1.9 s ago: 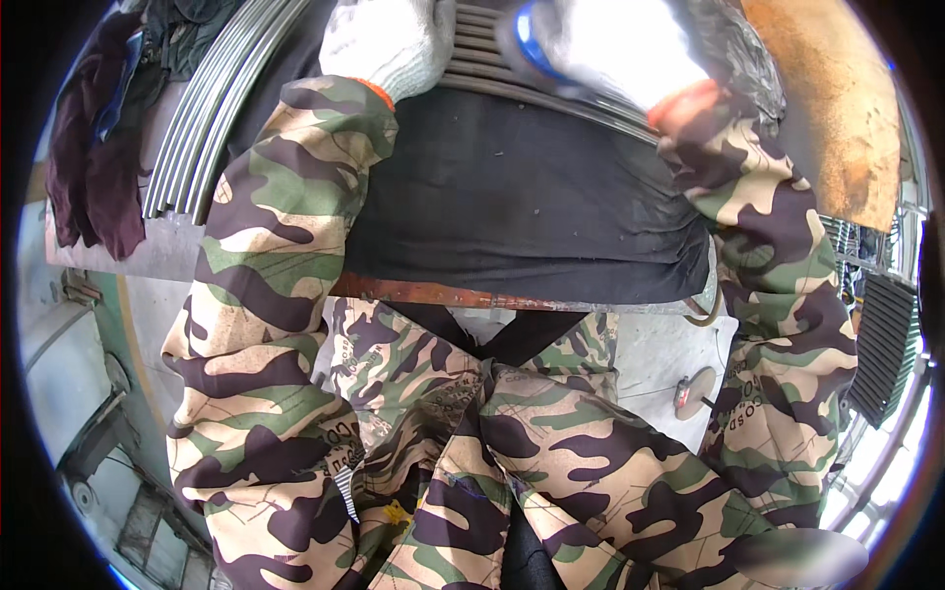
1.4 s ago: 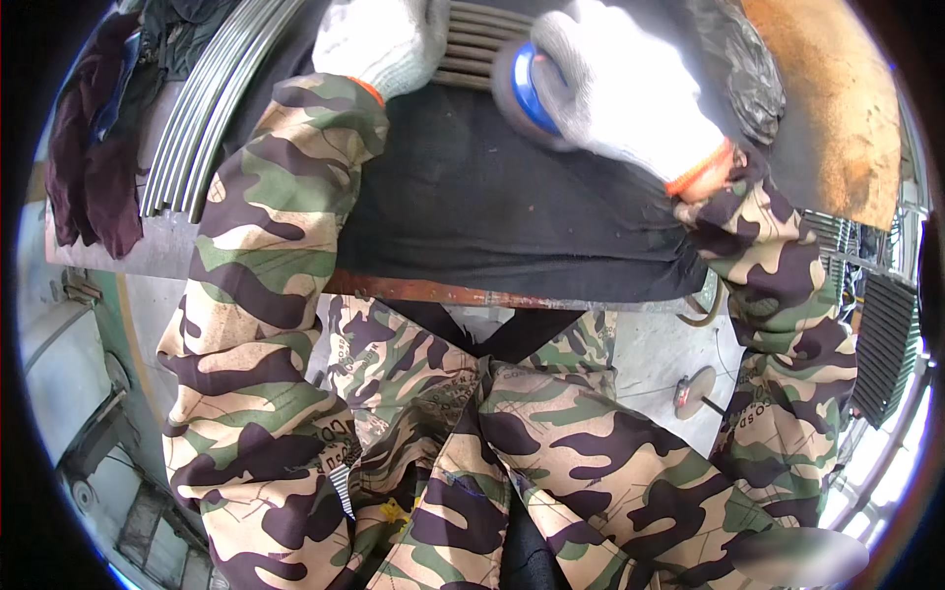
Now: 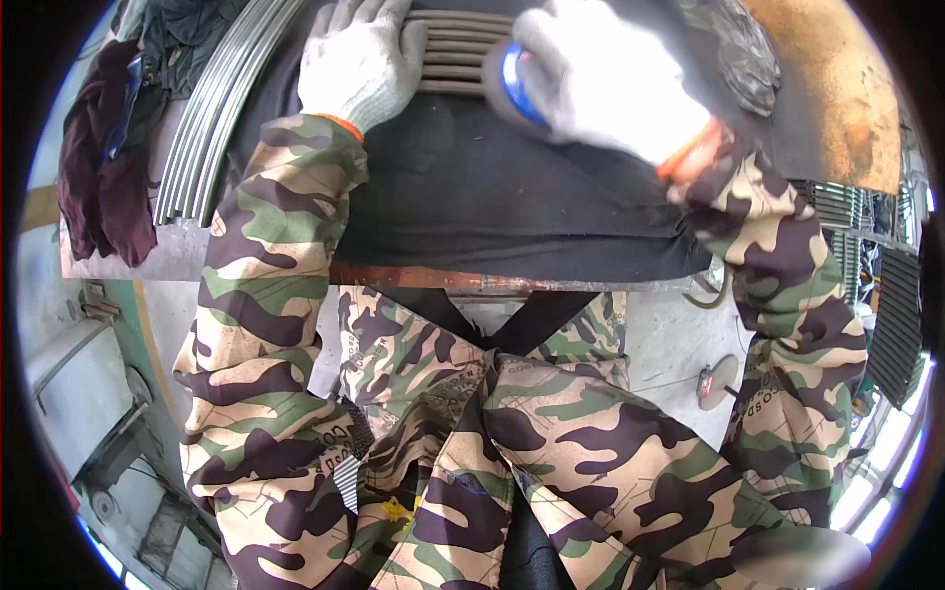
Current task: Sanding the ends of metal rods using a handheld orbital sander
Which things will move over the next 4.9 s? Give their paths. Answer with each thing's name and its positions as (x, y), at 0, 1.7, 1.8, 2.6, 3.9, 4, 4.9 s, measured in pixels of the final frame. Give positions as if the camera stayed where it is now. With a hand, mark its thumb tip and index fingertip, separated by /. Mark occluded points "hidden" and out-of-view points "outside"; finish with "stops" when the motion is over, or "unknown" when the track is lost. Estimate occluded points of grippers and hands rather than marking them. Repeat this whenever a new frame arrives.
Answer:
blue orbital sander: (526, 81) (602, 71) (603, 71) (583, 108) (506, 53) (500, 90) (499, 53)
bunch of metal rods: (475, 53) (494, 80) (493, 80) (495, 82) (462, 74) stops
left hand: (409, 24)/outside (400, 67)/(386, 24) (400, 68)/(385, 23) (400, 77)/(382, 25) (411, 60)/(401, 18) (410, 62)/(396, 19) (403, 67)/(396, 22)
right hand: (532, 54)/(549, 39) (613, 59)/(616, 36) (612, 65)/(614, 41) (590, 93)/(589, 71) (506, 32)/(508, 17) (494, 59)/(495, 39) (509, 32)/(514, 17)

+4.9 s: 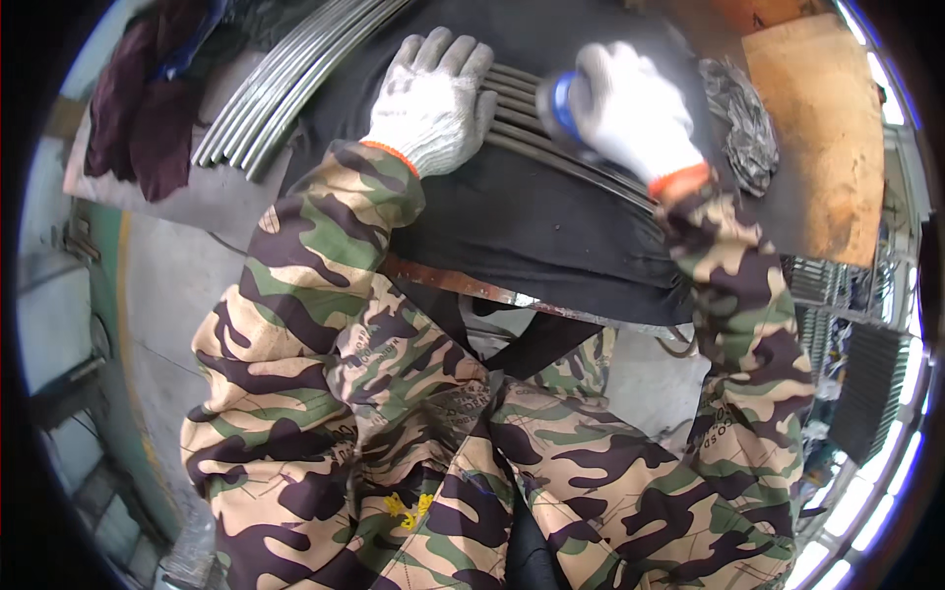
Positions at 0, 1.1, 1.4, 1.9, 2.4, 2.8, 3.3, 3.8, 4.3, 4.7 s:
blue orbital sander: (574, 108) (580, 105) (573, 109) (578, 103) (542, 124) (640, 131) (616, 146) (592, 95) (580, 98) (596, 90)
bunch of metal rods: (532, 115) (543, 131) (543, 131) (544, 132) (557, 137) (559, 139) (548, 133) (546, 125) (544, 133) (549, 133)
right hand: (589, 93)/(595, 81) (587, 89)/(586, 77) (588, 90)/(586, 79) (592, 75)/(594, 68) (554, 109)/(552, 95) (648, 117)/(652, 106) (635, 126)/(636, 112) (600, 76)/(600, 65) (581, 76)/(581, 63) (597, 64)/(608, 55)

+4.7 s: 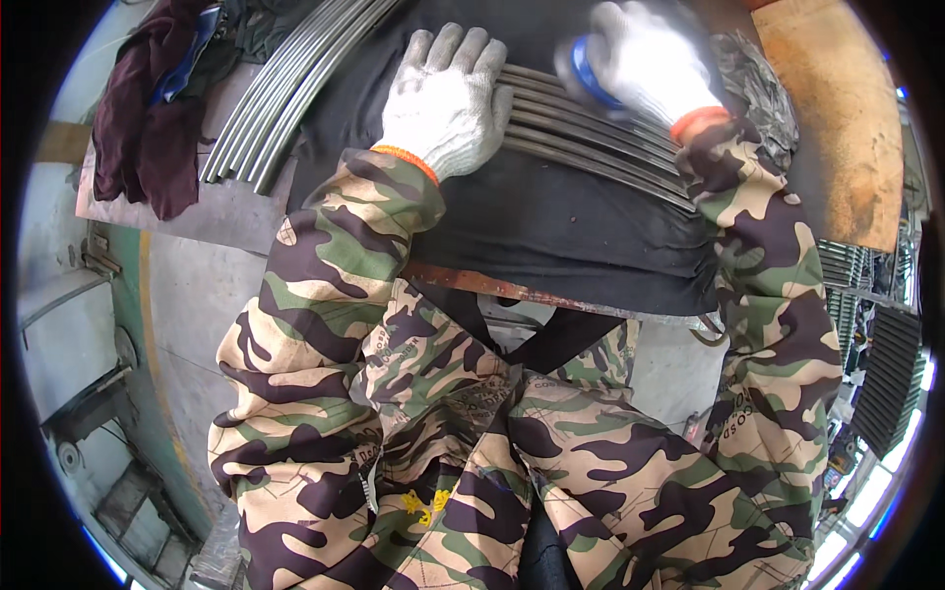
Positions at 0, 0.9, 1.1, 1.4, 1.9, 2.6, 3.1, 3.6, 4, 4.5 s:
blue orbital sander: (595, 71) (588, 96) (572, 105) (576, 93) (568, 93) (564, 96) (546, 97) (533, 105) (578, 88) (598, 99)
bunch of metal rods: (549, 119) (557, 129) (539, 120) (539, 114) (531, 104) (552, 117) (535, 110) (528, 116) (534, 110) (542, 114)
left hand: (498, 90)/(497, 48) (502, 90)/(504, 47) (494, 85)/(496, 41) (497, 83)/(497, 40) (487, 66)/(481, 26) (489, 77)/(483, 27) (471, 71)/(461, 27) (467, 74)/(454, 28) (498, 67)/(486, 19) (496, 68)/(477, 25)
right hand: (593, 43)/(604, 33) (589, 68)/(602, 59) (579, 70)/(593, 59) (580, 68)/(585, 53) (568, 68)/(572, 50) (567, 79)/(571, 68) (556, 82)/(555, 66) (550, 86)/(551, 74) (589, 74)/(593, 59) (595, 76)/(599, 60)

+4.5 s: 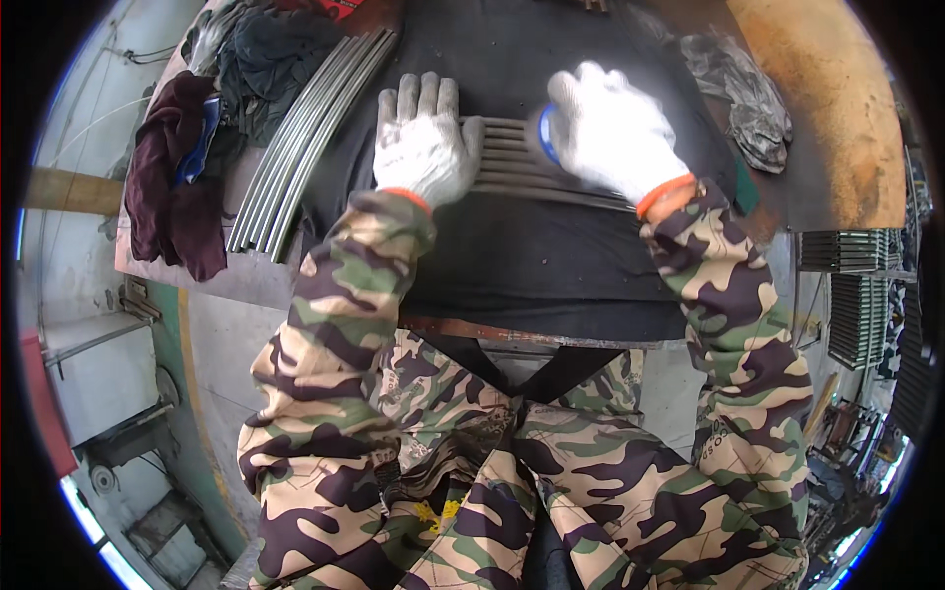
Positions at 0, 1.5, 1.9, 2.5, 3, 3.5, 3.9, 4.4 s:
blue orbital sander: (561, 136) (640, 156) (632, 181) (587, 147) (652, 185) (632, 196) (608, 183) (565, 151)
bunch of metal rods: (517, 158) (533, 163) (526, 155) (525, 151) (538, 155) (534, 163) (525, 163) (523, 167)
right hand: (553, 114)/(557, 96) (641, 128)/(643, 116) (636, 153)/(639, 136) (596, 120)/(598, 105) (654, 166)/(659, 155) (634, 170)/(637, 154) (618, 160)/(615, 145) (569, 138)/(568, 120)

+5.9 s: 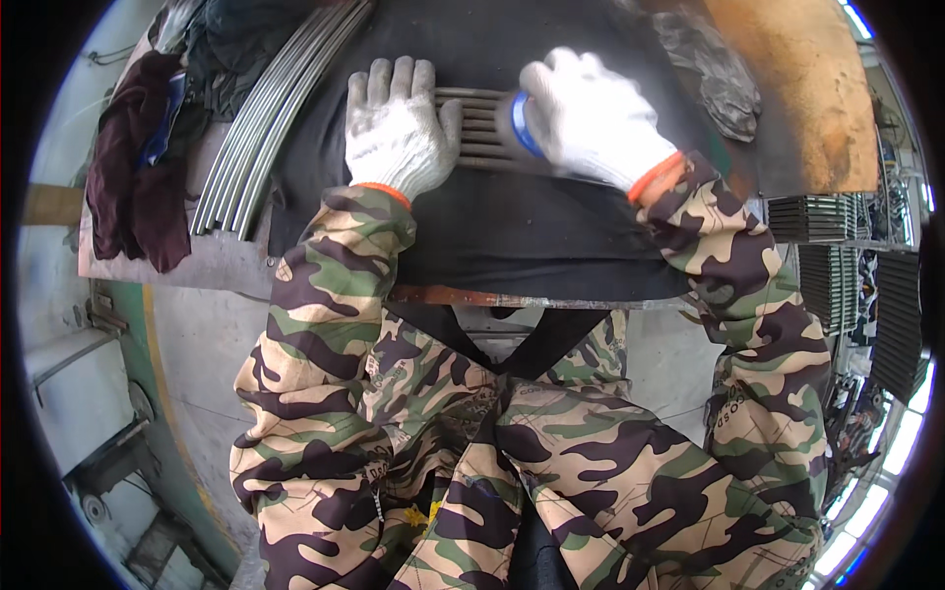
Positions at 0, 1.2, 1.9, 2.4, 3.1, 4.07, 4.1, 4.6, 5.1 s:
blue orbital sander: (532, 125) (741, 200) (738, 180) stops
bunch of metal rods: (490, 128) (506, 148) (490, 145) (457, 153) (474, 141) (715, 23) (711, 16) (746, 116) (546, 139)
left hand: (447, 105)/(427, 68) (407, 130)/(393, 90) (418, 179)/(408, 94) (377, 182)/(384, 112) (378, 160)/(378, 135) (529, 144)/(563, 54) (500, 154)/(518, 65) (448, 238)/(426, 146) (428, 178)/(407, 148)
right hand: (536, 115)/(531, 94) (736, 180)/(739, 173) (561, 184)/(564, 110) (523, 189)/(522, 148) (490, 164)/(493, 149) (659, 86)/(679, 61) (654, 82)/(672, 58) (636, 145)/(643, 131) (460, 136)/(457, 122)

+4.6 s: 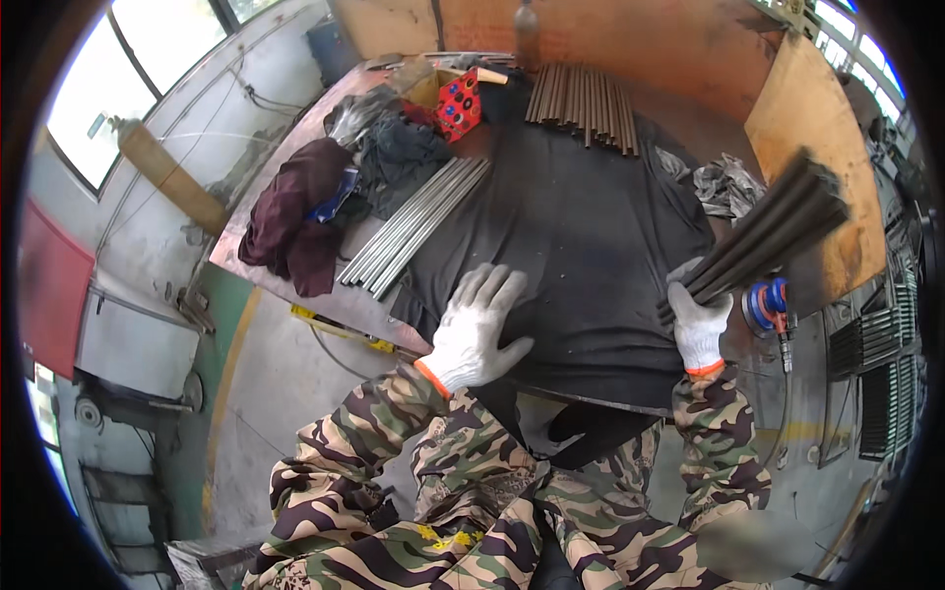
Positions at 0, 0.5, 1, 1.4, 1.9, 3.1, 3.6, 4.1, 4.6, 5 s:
blue orbital sander: (768, 305) (768, 305) (768, 305) (768, 305) (768, 305) (764, 301) (675, 292) (662, 269) (654, 288) (649, 278)
bunch of metal rods: (753, 243) (604, 279) (570, 276) (578, 278) (577, 281) (588, 276) (595, 274) (591, 269) (586, 275) (584, 276)
left hand: (524, 342)/(519, 274) (518, 299)/(507, 275) (486, 276)/(494, 257) (524, 305)/(522, 235) (538, 289)/(525, 231) (536, 280)/(529, 226) (554, 260)/(539, 222) (561, 246)/(540, 206) (562, 258)/(541, 214) (562, 262)/(542, 217)
right hand: (669, 283)/(674, 271) (543, 271)/(543, 261) (605, 306)/(612, 275) (631, 306)/(649, 256) (632, 310)/(641, 253) (767, 284)/(777, 272) (684, 279)/(692, 264) (677, 256)/(683, 246) (673, 266)/(678, 257) (668, 261)/(673, 251)

